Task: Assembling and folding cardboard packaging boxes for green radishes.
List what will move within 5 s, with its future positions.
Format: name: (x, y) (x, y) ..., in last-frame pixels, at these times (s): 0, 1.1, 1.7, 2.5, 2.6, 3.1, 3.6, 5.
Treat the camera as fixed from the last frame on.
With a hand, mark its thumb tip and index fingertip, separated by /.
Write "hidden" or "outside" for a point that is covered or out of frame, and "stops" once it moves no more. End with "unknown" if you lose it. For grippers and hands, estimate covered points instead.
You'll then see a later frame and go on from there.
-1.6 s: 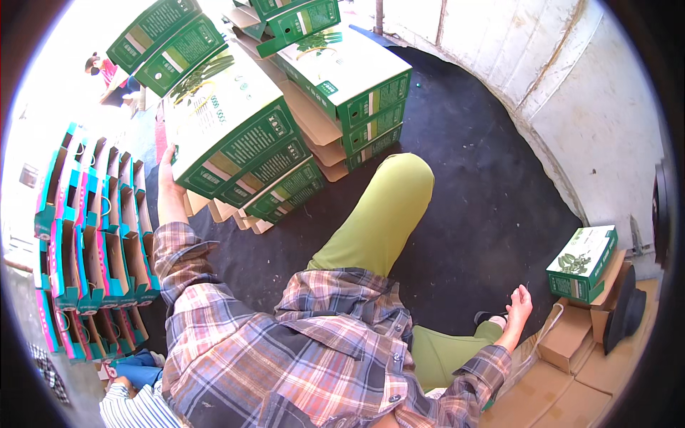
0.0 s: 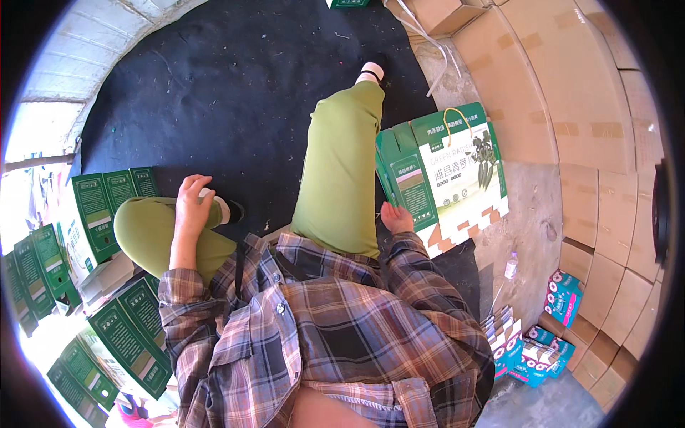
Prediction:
dark green and white radish box: (441, 177) (455, 108) (185, 62) (222, 117) (225, 118) (219, 112) (224, 120) (216, 119)
left hand: (210, 191)/(208, 175) (209, 185)/(207, 171) (85, 157)/(84, 149) (144, 160)/(141, 151) (146, 160)/(143, 150) (155, 172)/(148, 162) (179, 155)/(151, 124) (161, 158)/(152, 143)
right hand: (391, 202)/(387, 202) (463, 146)/(452, 143) (288, 92)/(281, 81) (316, 48)/(368, 26) (325, 55)/(364, 28) (317, 61)/(313, 32) (318, 66)/(314, 38) (294, 80)/(275, 47)

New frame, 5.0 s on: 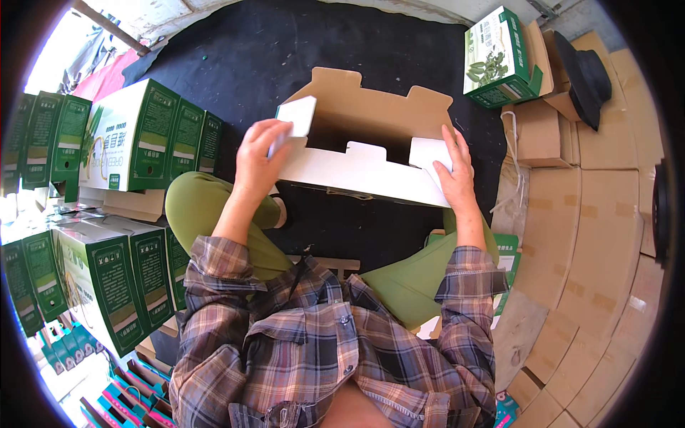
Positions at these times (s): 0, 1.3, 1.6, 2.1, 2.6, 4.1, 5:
dark green and white radish box: (364, 150) (364, 166) (361, 166) (356, 190) (366, 151) (365, 156) (364, 162)
left hand: (285, 143)/(288, 123) (311, 147)/(304, 111) (310, 141)/(306, 112) (280, 129)/(290, 146) (273, 129)/(285, 132) (279, 164)/(279, 118) (310, 173)/(306, 118)
right hand: (437, 161)/(445, 125) (417, 165)/(434, 137) (421, 162)/(432, 138) (438, 165)/(424, 176) (459, 154)/(451, 154) (439, 190)/(448, 153) (424, 184)/(424, 168)

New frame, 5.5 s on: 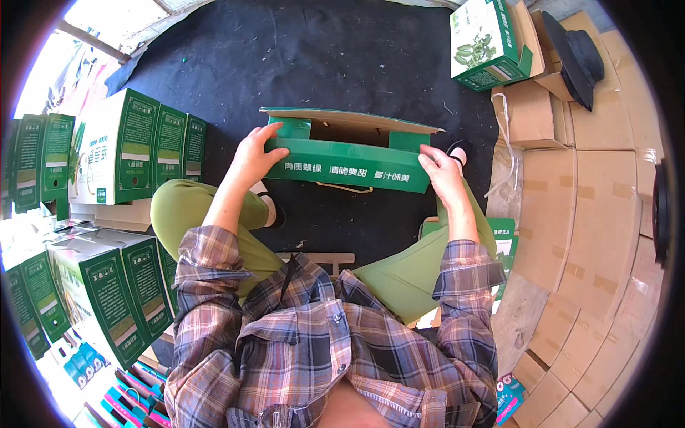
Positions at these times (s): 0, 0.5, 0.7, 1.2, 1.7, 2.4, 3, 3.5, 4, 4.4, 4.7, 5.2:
dark green and white radish box: (349, 153) (347, 151) (348, 151) (350, 152) (341, 148) (79, 104) (81, 148) (78, 149) (87, 133) (79, 142) stops
bright green and white radish box: (498, 258) (498, 258) (498, 258) (498, 258) (498, 258) (498, 258) (498, 258) (498, 258) (498, 258) (498, 258) (498, 258) (509, 288)
left hand: (285, 151)/(281, 123) (299, 178)/(299, 137) (294, 178)/(300, 138) (306, 178)/(313, 136) (314, 170)/(298, 136) (52, 163)/(58, 149) (59, 195)/(70, 182) (57, 198)/(68, 183) (68, 187)/(61, 191) (257, 167)/(262, 150) (279, 184)/(285, 167) (273, 189)/(281, 173)
right hand: (418, 155)/(419, 148) (401, 189)/(404, 148) (401, 187)/(404, 149) (401, 185)/(402, 145) (438, 166)/(440, 140) (478, 196)/(482, 180) (476, 195)/(480, 180) (477, 196)/(481, 181) (490, 200)/(490, 188) (435, 263)/(434, 260) (418, 282)/(413, 277) (424, 279)/(420, 272)

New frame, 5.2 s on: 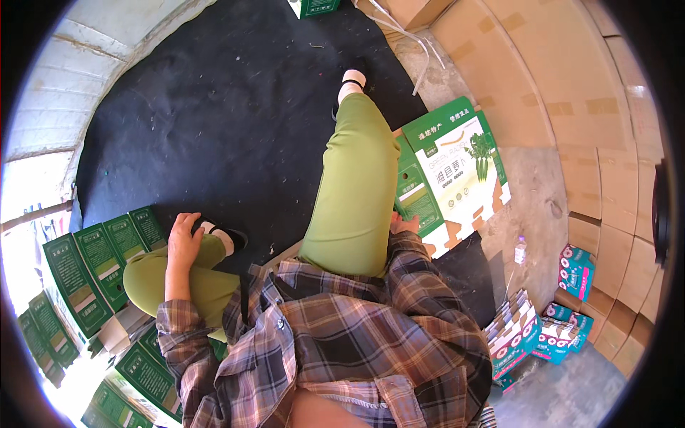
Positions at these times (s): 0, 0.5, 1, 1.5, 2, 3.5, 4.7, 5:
bright green and white radish box: (445, 179) (455, 150) (312, 81) (130, 175) (165, 182) (202, 174) (178, 168) (182, 169)
left hand: (197, 231)/(193, 215) (199, 229)/(195, 214) (150, 210)/(144, 200) (83, 221)/(90, 211) (101, 211)/(116, 209) (157, 217)/(156, 205) (147, 199)/(113, 170) (170, 218)/(153, 196)
right hand: (409, 207)/(402, 203) (470, 172)/(459, 172) (350, 140)/(345, 130) (253, 136)/(245, 130) (278, 119)/(271, 115) (277, 93)/(313, 45) (293, 113)/(280, 74) (291, 113)/(281, 72)

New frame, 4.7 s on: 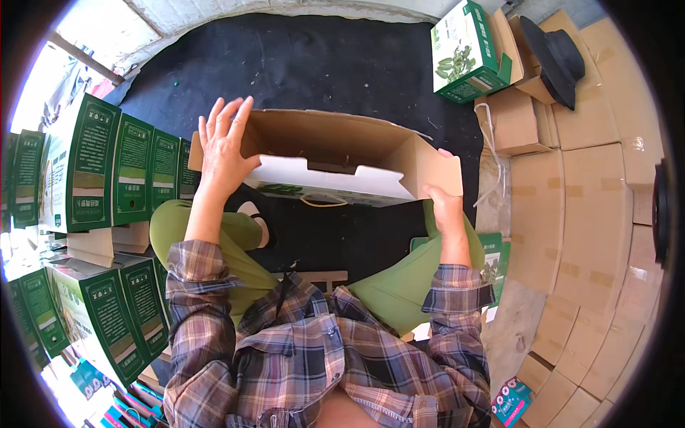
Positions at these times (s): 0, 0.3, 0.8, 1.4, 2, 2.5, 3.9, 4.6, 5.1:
bright green and white radish box: (332, 160) (332, 163) (324, 164) (328, 162) (327, 159) (326, 159) (335, 172) (335, 173) (331, 179)
left hand: (255, 151)/(252, 99) (268, 188)/(262, 153) (271, 185)/(263, 149) (279, 190)/(270, 142) (289, 190)/(291, 158) (287, 184)/(286, 150) (253, 161)/(260, 169) (264, 175)/(260, 151) (268, 196)/(264, 157)
right hand: (428, 185)/(439, 150) (427, 184)/(440, 149) (398, 184)/(397, 165) (400, 178)/(398, 158) (381, 197)/(381, 163) (383, 189)/(392, 157) (415, 180)/(405, 175) (422, 177)/(414, 172) (404, 202)/(408, 173)

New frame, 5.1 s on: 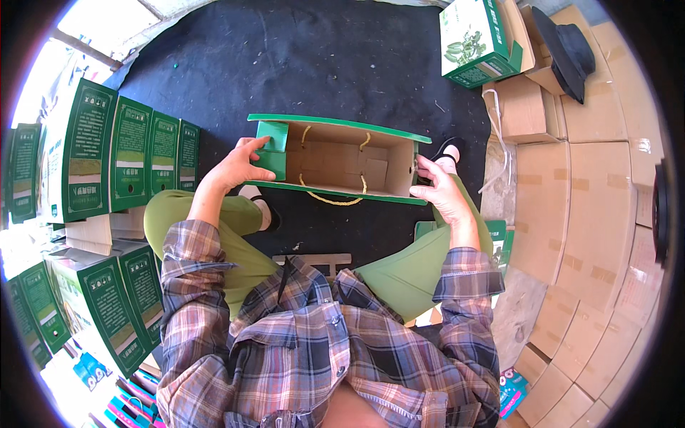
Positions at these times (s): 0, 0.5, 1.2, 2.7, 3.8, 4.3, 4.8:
bright green and white radish box: (338, 159) (342, 152) (342, 153) (336, 152) (41, 154) (25, 159) (37, 135)
left hand: (272, 176)/(268, 136) (277, 159)/(272, 131) (287, 180)/(283, 141) (314, 171)/(295, 145) unknown
right hand: (413, 185)/(416, 156) (409, 161)/(413, 146) (395, 193)/(398, 154) (426, 156)/(442, 129) (415, 166)/(418, 147) (408, 165)/(412, 144) (505, 196)/(506, 187)

